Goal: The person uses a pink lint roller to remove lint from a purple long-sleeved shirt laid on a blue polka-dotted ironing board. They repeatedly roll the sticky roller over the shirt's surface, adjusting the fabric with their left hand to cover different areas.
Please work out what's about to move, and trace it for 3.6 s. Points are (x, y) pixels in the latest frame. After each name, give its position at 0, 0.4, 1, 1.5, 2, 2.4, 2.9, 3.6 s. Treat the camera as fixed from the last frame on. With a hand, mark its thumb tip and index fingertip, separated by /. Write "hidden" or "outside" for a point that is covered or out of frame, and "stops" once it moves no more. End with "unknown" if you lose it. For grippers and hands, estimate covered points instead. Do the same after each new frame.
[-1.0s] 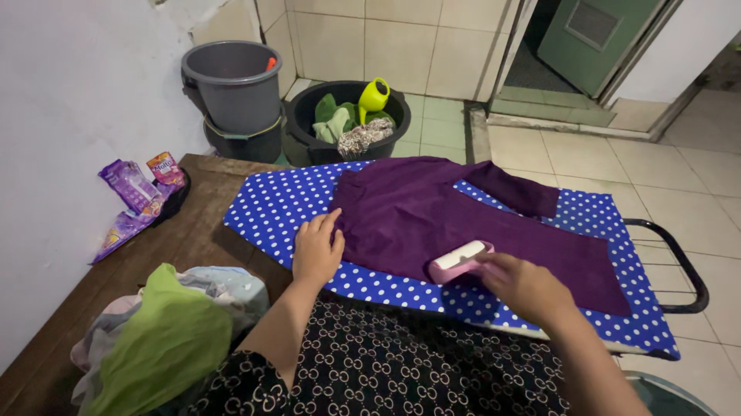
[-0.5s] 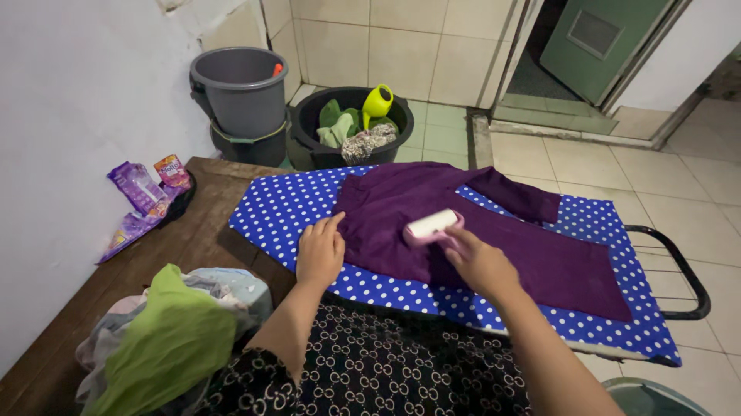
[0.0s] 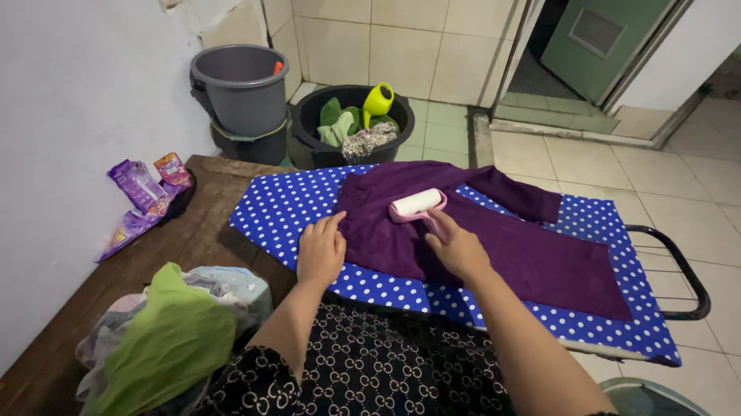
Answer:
pink lint roller: (418, 207) (447, 241) (452, 253) (401, 239) (393, 231) (384, 250) (378, 242) (373, 237)
right hand: (427, 238)/(434, 208) (459, 262)/(463, 241) (473, 268)/(477, 251) (421, 249)/(420, 237) (413, 257)/(408, 231) (401, 259)/(400, 241) (402, 262)/(397, 239) (393, 265)/(389, 237)

